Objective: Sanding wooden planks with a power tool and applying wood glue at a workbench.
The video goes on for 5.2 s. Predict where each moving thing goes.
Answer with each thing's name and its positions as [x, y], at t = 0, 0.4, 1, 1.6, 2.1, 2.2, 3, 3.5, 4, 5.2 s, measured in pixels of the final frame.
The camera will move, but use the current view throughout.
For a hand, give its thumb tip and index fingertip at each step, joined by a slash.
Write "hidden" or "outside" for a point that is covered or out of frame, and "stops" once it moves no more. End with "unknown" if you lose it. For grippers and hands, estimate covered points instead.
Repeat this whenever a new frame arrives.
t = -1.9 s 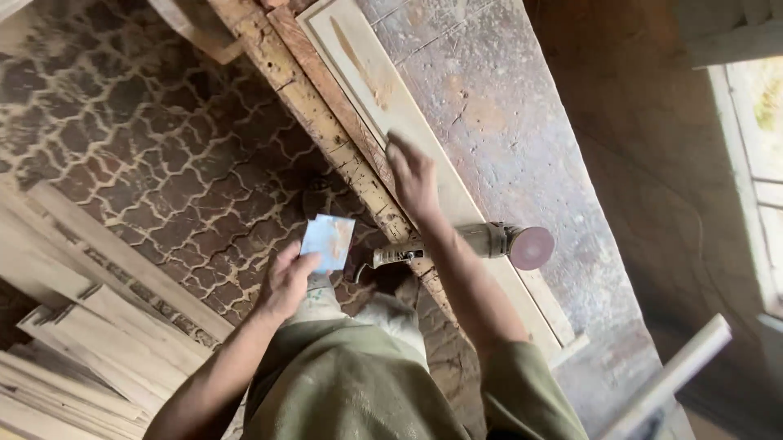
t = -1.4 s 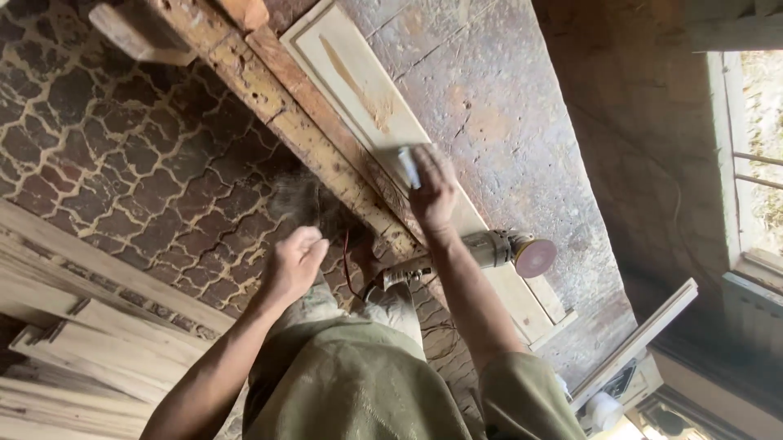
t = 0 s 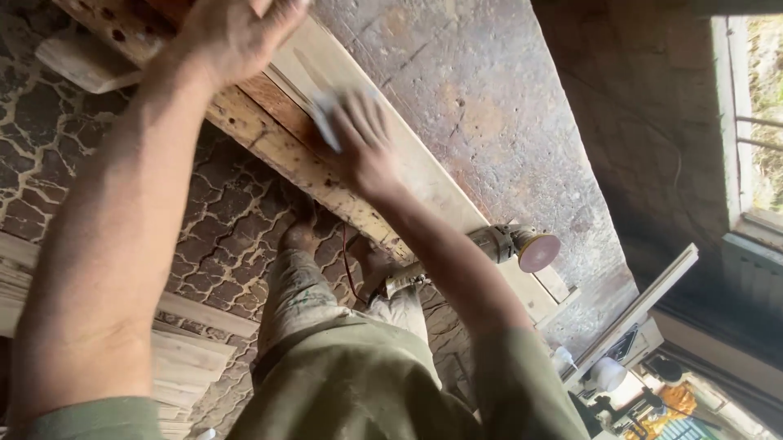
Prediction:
power disc sander: [487, 247] [487, 247] [489, 250] [601, 413] [577, 424] outside [527, 406] [502, 361] [542, 341] [551, 340]
folded blue sandpaper: [327, 123] [264, 199] [562, 335] [575, 335] stops
right hand: [333, 131]/[325, 101] [305, 204]/[291, 194] [575, 356]/[574, 353] [551, 409]/[544, 366] outside/[621, 427] outside/[614, 430] [533, 410]/[535, 387] [477, 363]/[464, 328] [516, 335]/[507, 318] [532, 342]/[518, 322]

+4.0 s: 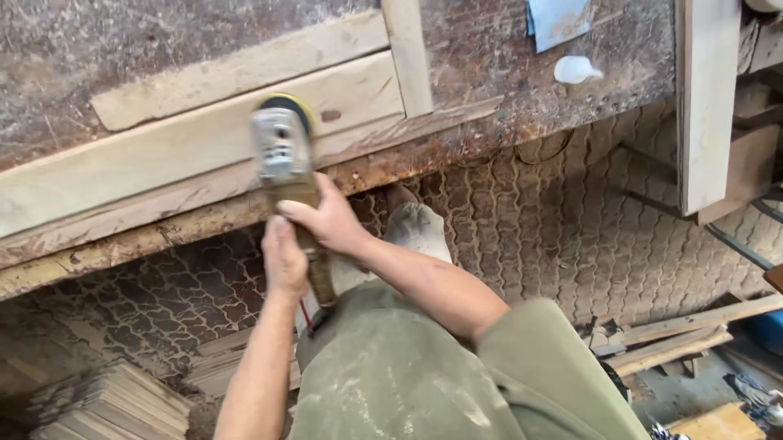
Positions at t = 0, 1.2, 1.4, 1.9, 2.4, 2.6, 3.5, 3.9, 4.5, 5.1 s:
power disc sander: [291, 186] [363, 142] [377, 149] [367, 156] [316, 184] [313, 191] [380, 147] [165, 204] [30, 269] [304, 173]
left hand: [285, 218]/[307, 217] [355, 183]/[371, 195] [358, 187]/[372, 200] [353, 190]/[364, 194] [317, 213]/[323, 211] [316, 228]/[330, 227] [363, 181]/[369, 183] [179, 228]/[199, 225] [49, 287]/[101, 271] [304, 188]/[310, 196]
right hand: [275, 208]/[286, 182] [342, 176]/[353, 150] [347, 182]/[358, 157] [346, 186]/[356, 161] [302, 209]/[315, 179] [302, 216]/[316, 184] [363, 161]/[376, 150] [181, 216]/[192, 193] [49, 281]/[80, 244] [318, 170]/[315, 157]

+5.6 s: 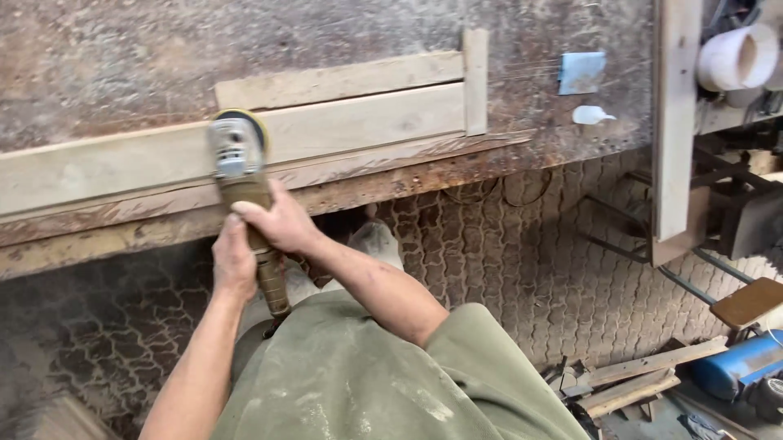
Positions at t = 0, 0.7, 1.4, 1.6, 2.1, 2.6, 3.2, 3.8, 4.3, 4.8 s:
power disc sander: [245, 196] [282, 178] outside outside outside [421, 159] [203, 210] outside outside [115, 247]
left hand: [244, 215]/[265, 213] [274, 196]/[279, 208] outside outside/[3, 271] outside/[36, 265] [417, 184]/[407, 189] [193, 229]/[210, 242] outside outside [109, 269]/[141, 274]
right hand: [231, 207]/[250, 189] [280, 177]/[276, 190] outside outside outside/[17, 241] [414, 172]/[406, 168] [187, 220]/[190, 220] outside outside [90, 261]/[105, 241]

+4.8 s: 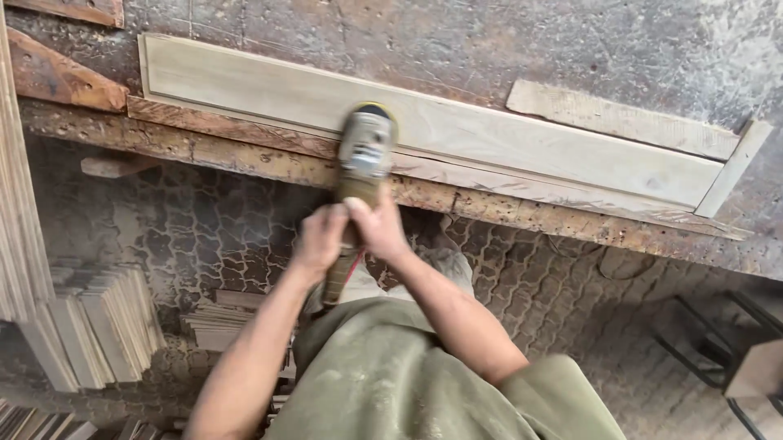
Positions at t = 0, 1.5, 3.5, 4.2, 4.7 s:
power disc sander: [358, 189] [96, 228] hidden hidden hidden
small white glue bottle: outside outside outside [689, 241] [671, 254]
left hand: [349, 208]/[358, 220] [98, 289]/[148, 232] [460, 161]/[460, 125] [776, 287]/outside [775, 310]/[777, 298]
right hand: [342, 195]/[353, 181] [82, 256]/[130, 219] [759, 246]/outside outside outside

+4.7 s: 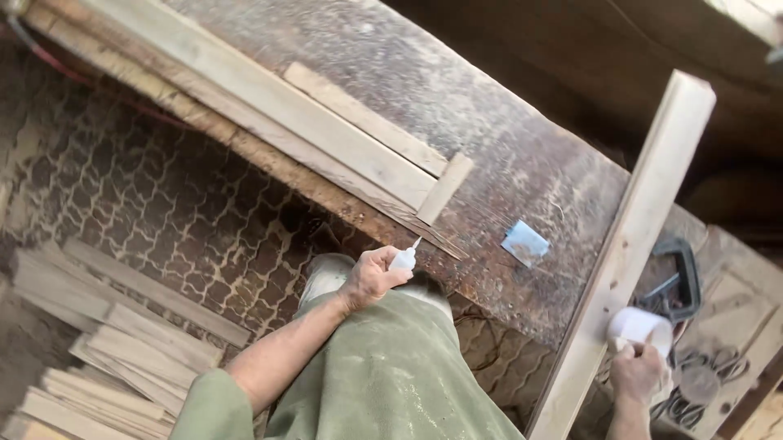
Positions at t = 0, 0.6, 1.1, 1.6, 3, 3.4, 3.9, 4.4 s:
small white glue bottle: [403, 260] [253, 242] [191, 177] [222, 133] [176, 109] [225, 132] [200, 122] [137, 78]
white plastic tub of sawdust: [640, 332] [418, 153] [346, 8] [357, 14] [347, 15] stops
left hand: [404, 276]/[409, 266] [220, 245]/[219, 233] [156, 144]/[151, 144] [191, 83]/[178, 78] [153, 58]/[134, 61] [194, 74]/[182, 77] [175, 75]/[168, 78] [111, 89]/[123, 79]
right hand: [628, 344]/[628, 345] [415, 179]/[415, 179] [342, 49]/[343, 49] [358, 17]/[359, 25] [379, 31]/[373, 38] [361, 15]/[358, 15] [278, 68]/[275, 64] [234, 80]/[237, 79]

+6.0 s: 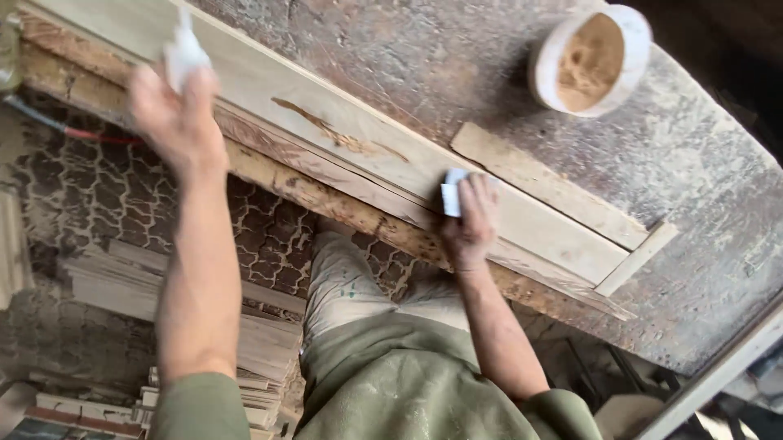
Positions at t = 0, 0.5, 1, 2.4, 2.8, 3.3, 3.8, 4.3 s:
folded blue sandpaper: [454, 193] [353, 174] [354, 170] [485, 221] [482, 221] [480, 220] [475, 218] [453, 200]
small white glue bottle: [186, 56] outside hidden [276, 160] [295, 171] [310, 174] [262, 151] [214, 160]
left hand: [203, 69]/[185, 79] outside unknown
right hand: [454, 195]/[460, 178] [366, 191]/[361, 164] [369, 190]/[356, 161] [484, 253]/[483, 220] [481, 251]/[479, 218] [481, 248]/[477, 218] [477, 243]/[477, 214] [452, 214]/[449, 193]

